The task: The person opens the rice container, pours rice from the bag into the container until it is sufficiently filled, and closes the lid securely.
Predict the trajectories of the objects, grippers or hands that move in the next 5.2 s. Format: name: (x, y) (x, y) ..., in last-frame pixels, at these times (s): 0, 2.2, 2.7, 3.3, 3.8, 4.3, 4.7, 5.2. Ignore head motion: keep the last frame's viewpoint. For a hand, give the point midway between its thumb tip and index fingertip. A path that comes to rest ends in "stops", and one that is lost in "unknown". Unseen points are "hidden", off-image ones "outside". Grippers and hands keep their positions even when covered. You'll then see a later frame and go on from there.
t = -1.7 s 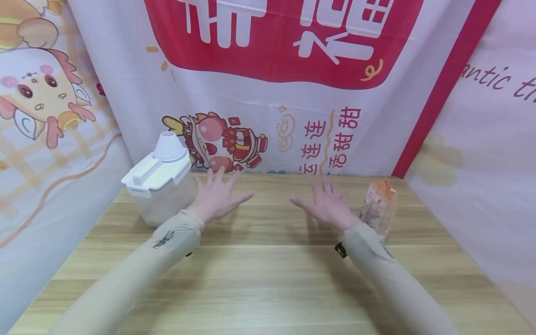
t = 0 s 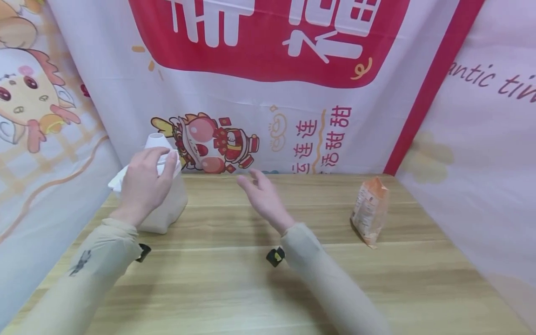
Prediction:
translucent rice container with white lid: (161, 197) (162, 186) (163, 186) (165, 185) (167, 185) (178, 185) (189, 185) (193, 184)
right hand: (240, 171) (171, 179) (172, 180) (171, 180) (175, 180) (186, 179) (196, 179) (202, 179)

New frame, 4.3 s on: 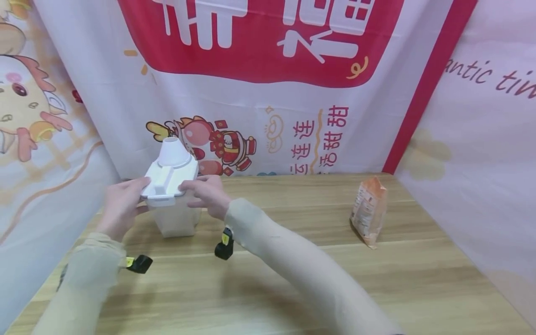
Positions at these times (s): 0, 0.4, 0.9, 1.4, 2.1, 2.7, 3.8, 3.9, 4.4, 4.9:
translucent rice container with white lid: (173, 190) (184, 189) (189, 189) (199, 189) (220, 193) (236, 198) (261, 210) stops
left hand: (148, 178) (159, 177) (165, 176) (176, 176) (196, 180) (213, 185) (238, 198) stops
right hand: (182, 184) (192, 183) (198, 183) (208, 185) (231, 188) (250, 191) (277, 205) stops

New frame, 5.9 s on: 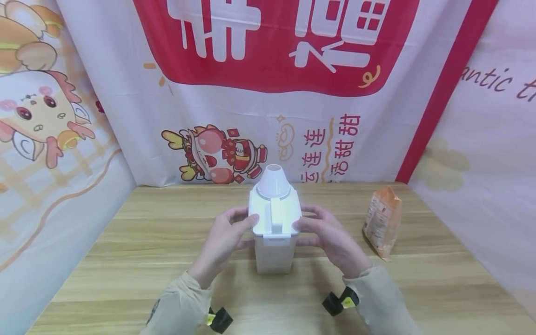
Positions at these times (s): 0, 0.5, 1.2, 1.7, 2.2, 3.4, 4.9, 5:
right hand: (290, 217) (290, 218) (289, 209) (280, 209) (281, 212) (282, 214) unknown

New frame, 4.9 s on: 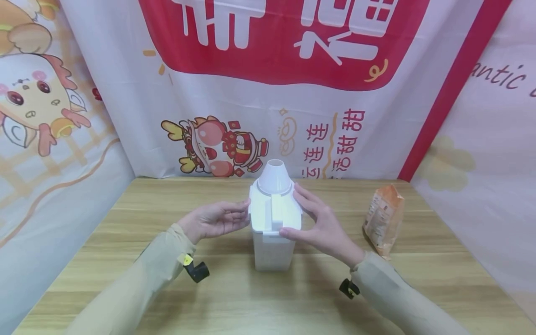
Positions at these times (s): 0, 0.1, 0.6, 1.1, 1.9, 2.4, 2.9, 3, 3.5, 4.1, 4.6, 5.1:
left hand: (246, 201) (246, 202) (244, 202) (244, 201) (244, 200) (241, 196) (258, 197) (259, 201) (257, 206) stops

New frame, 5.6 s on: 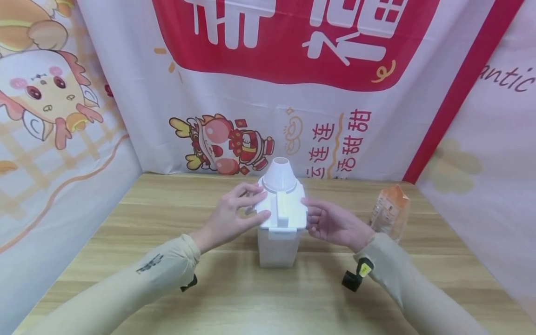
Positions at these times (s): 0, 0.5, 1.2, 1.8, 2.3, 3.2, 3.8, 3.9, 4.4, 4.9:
right hand: (298, 203) (297, 202) (296, 203) (296, 202) (297, 202) (296, 201) (297, 200) (297, 200) (300, 201) (299, 188)

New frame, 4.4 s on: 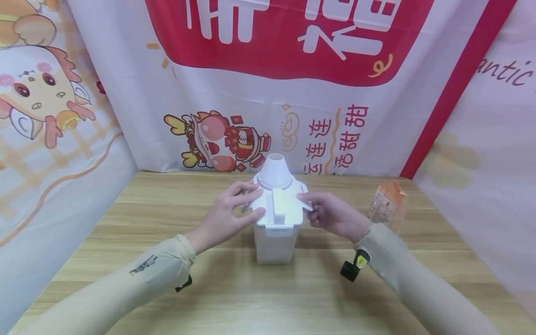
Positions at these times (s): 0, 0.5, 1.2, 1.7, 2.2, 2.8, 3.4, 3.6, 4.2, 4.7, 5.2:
left hand: (260, 201) (261, 204) (263, 212) (264, 214) (264, 214) (264, 213) (262, 213) (260, 211) (259, 215) (262, 215) (242, 206)
right hand: (296, 199) (296, 185) (284, 174) (284, 175) (283, 175) (285, 173) (285, 174) (289, 175) (296, 176) stops

